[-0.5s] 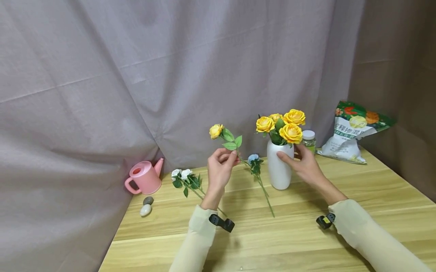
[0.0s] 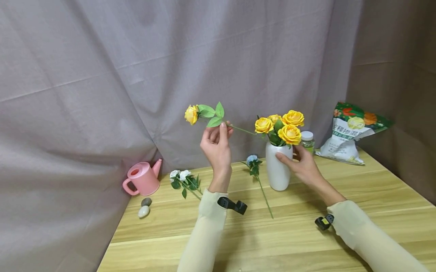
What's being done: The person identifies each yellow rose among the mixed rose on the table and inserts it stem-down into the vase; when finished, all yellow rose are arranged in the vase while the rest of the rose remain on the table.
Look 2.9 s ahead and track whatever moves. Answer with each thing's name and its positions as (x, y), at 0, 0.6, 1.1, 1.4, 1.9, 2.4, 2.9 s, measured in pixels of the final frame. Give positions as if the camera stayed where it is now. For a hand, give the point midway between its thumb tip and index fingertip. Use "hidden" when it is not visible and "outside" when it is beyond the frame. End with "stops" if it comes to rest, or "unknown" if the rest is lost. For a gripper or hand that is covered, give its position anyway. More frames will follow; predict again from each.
yellow rose: (193, 114) (209, 109) (247, 120) (257, 125) (259, 124) (267, 130) (269, 133)
left hand: (231, 124) (243, 122) (270, 134) (275, 140) (275, 133) (279, 142) (277, 142)

